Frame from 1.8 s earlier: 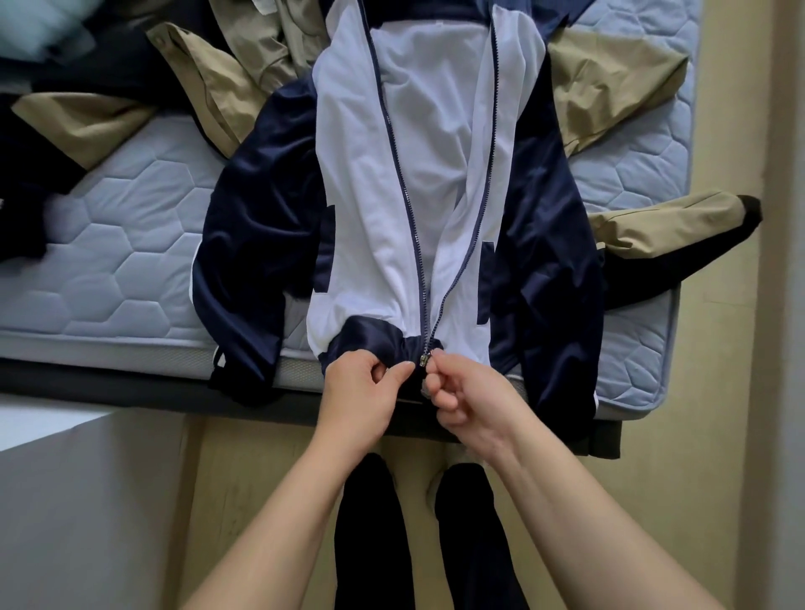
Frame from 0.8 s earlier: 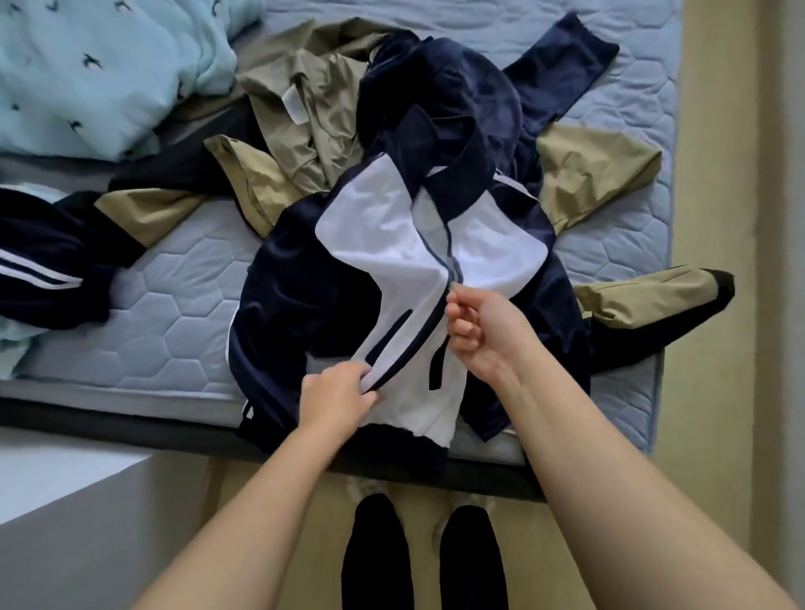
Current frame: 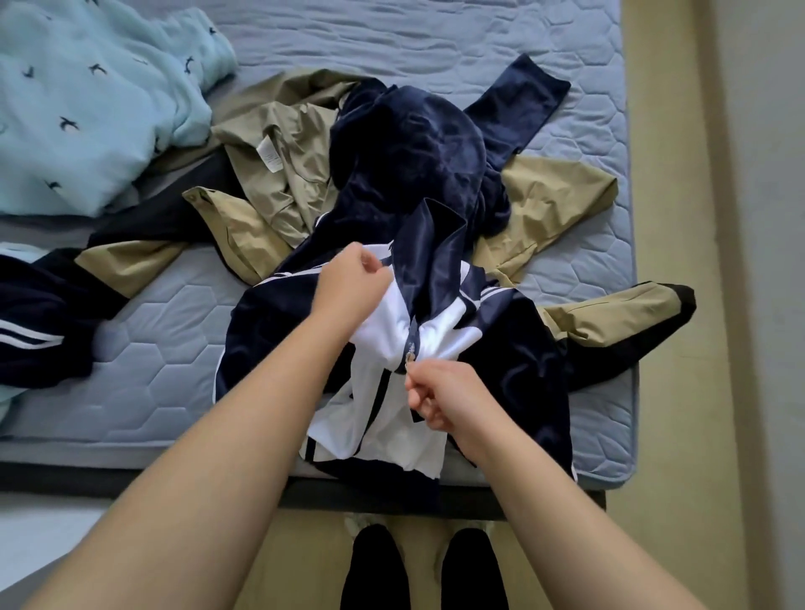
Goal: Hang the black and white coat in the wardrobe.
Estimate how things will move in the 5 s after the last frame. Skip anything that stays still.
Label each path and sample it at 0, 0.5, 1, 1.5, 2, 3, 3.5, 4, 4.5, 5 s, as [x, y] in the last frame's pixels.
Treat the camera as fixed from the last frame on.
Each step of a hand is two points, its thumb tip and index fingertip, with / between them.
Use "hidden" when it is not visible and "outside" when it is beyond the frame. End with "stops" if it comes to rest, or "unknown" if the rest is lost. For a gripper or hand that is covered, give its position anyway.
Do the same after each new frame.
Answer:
navy and white zip jacket: [396, 358] [402, 373] [401, 373] [376, 388] [393, 494] hidden hidden hidden hidden hidden
left hand: [385, 267]/[376, 263] [422, 318]/[384, 308] [368, 336]/[384, 330] [320, 379]/[339, 367] [199, 482]/[215, 467] unknown
right hand: [409, 371]/[406, 385] [408, 415]/[408, 440] [435, 418]/[428, 417] [435, 307]/[447, 332] [490, 376]/[476, 366] unknown

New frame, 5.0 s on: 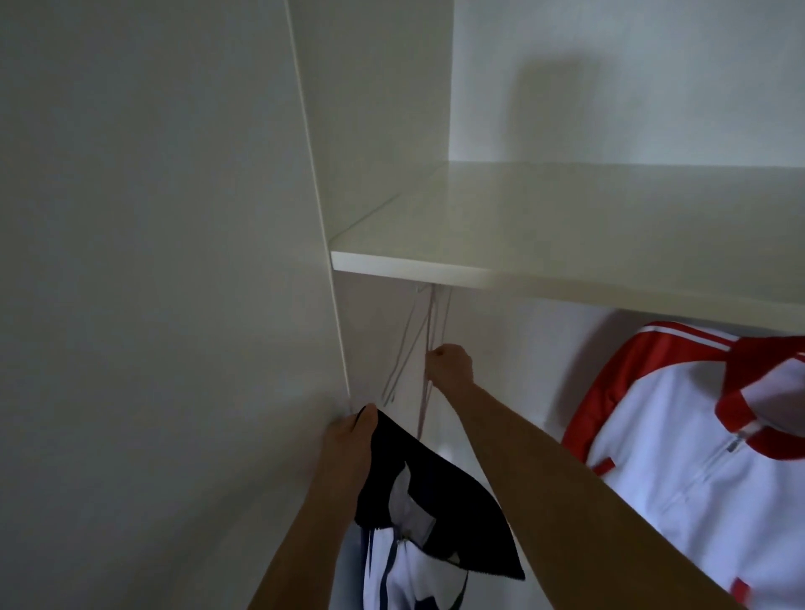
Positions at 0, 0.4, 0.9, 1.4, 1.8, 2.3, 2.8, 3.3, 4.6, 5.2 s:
navy and white zip jacket: [421, 528] [415, 542] [459, 555] outside outside outside outside outside [648, 512] [642, 440]
white wire hanger: [434, 352] [472, 355] [541, 390] [793, 560] outside outside outside outside [671, 410] [667, 336]
left hand: [371, 407]/[380, 429] [386, 403]/[386, 427] [456, 402]/[459, 428] [584, 486]/[590, 532] [703, 603]/[660, 600] [781, 604]/outside [588, 493]/[604, 543] [594, 520]/[589, 593] [588, 392]/[574, 400] [589, 353]/[582, 365]
right hand: [431, 356]/[426, 367] [483, 341]/[476, 348] [563, 394]/[563, 412] outside outside outside outside outside [667, 390]/[669, 418] [670, 313]/[666, 337]

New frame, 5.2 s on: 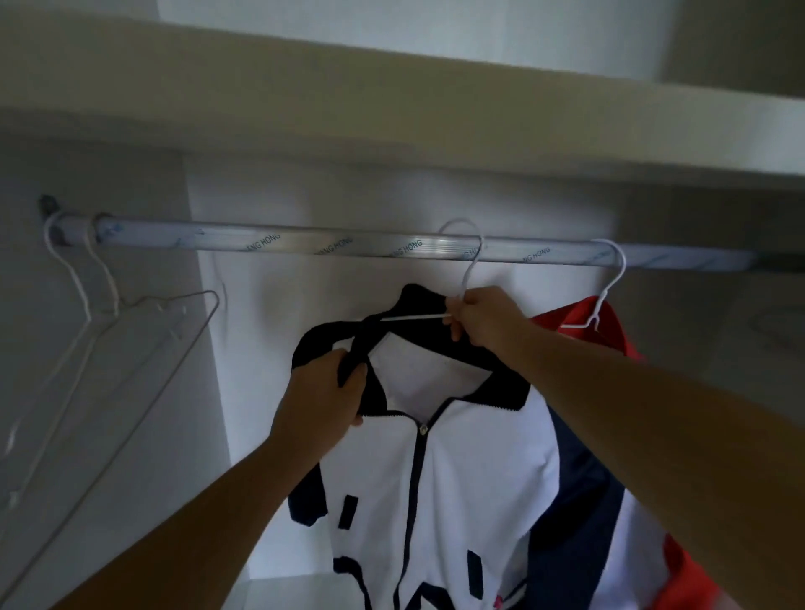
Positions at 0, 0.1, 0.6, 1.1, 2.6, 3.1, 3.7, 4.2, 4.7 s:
navy and white zip jacket: [440, 465] [443, 473] [446, 514] [436, 516] [465, 515] [470, 500] [500, 491] [529, 501] [550, 496]
white wire hanger: [447, 321] [449, 330] [458, 329] [458, 329] [458, 329] [458, 329] [466, 319] [501, 314] [548, 307]
red and white track jacket: [635, 491] [635, 491] [635, 491] [635, 491] [635, 491] [635, 491] [635, 491] [635, 491] [706, 490]
left hand: [362, 360]/[358, 379] [368, 378]/[364, 399] [361, 379]/[365, 388] [351, 380]/[356, 395] [431, 485]/[420, 488] [420, 474]/[408, 469] [492, 341]/[488, 349] [511, 347]/[496, 358] [567, 362]/[544, 360]
right hand: [447, 297]/[447, 324] [447, 310]/[447, 337] [430, 452]/[443, 452] [410, 444]/[424, 436] [448, 429]/[462, 435] [456, 369]/[454, 354] [583, 475]/[603, 470] [620, 431]/[627, 442] [730, 430]/[714, 425]

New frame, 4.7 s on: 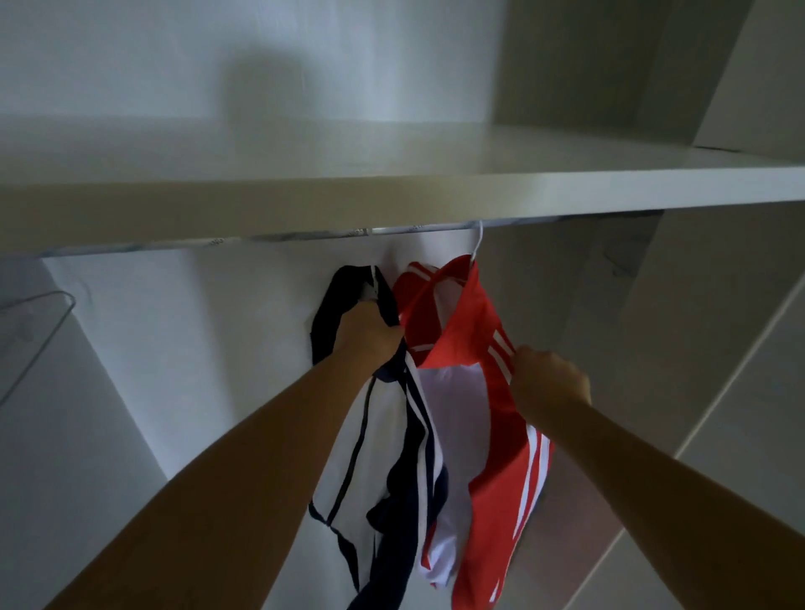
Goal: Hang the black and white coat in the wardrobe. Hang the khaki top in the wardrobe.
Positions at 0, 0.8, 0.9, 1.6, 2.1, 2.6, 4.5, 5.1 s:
navy and white zip jacket: [384, 440] [387, 476] [374, 466] hidden hidden hidden hidden hidden
red and white track jacket: [478, 421] [470, 449] [470, 449] hidden hidden hidden hidden hidden
left hand: [401, 324]/[387, 323] [412, 433]/[383, 358] [444, 532]/[444, 468] unknown
right hand: [527, 364]/[522, 360] [566, 464]/[543, 463] [625, 574]/[583, 559] unknown

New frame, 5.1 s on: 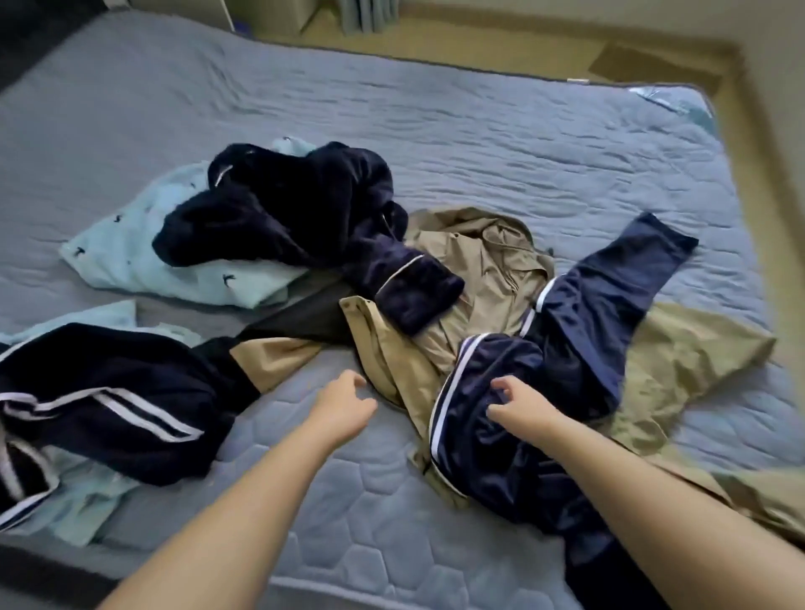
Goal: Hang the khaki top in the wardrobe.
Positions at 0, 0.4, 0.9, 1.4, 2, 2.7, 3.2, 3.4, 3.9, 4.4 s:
navy track pants with white stripes: [541, 396] [541, 396] [539, 419] [498, 432] [324, 440] [254, 435] [173, 389] [217, 408] stops
khaki top with hang tags: [478, 277] [478, 277] [478, 277] [478, 277] [478, 277] [478, 277] [478, 277] [478, 277] [515, 335] [542, 390]
left hand: [373, 402]/[362, 383] [473, 473]/[464, 439] [473, 443]/[440, 420] [430, 436]/[425, 438] [259, 483]/[258, 446] [183, 412]/[189, 391] [53, 412]/[57, 373] [177, 439]/[181, 411] [329, 474]/[331, 460] [500, 497]/[507, 438]
right hand: [490, 416]/[495, 387] [531, 560]/[519, 502] [574, 529]/[560, 475] [533, 449]/[534, 384] [264, 470]/[280, 469] [257, 368]/[227, 389] [145, 339]/[175, 308] [305, 412]/[314, 387] [498, 458]/[481, 434] [565, 561]/[594, 553]

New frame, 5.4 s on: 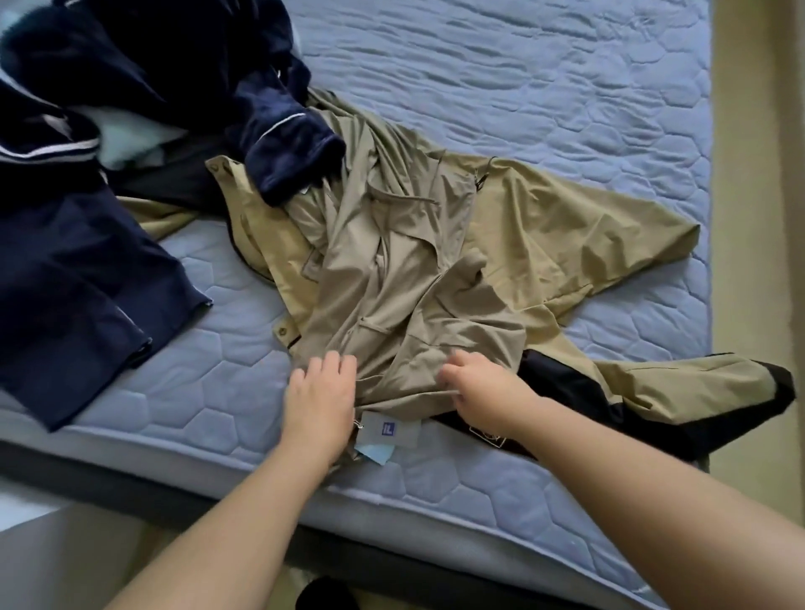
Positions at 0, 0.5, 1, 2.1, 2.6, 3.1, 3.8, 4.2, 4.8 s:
khaki top with hang tags: [396, 277] [371, 260] outside hidden hidden hidden hidden hidden hidden
left hand: [333, 412]/[339, 380] [320, 391]/[338, 386] unknown
right hand: [458, 390]/[439, 378] [417, 326]/[402, 316] unknown

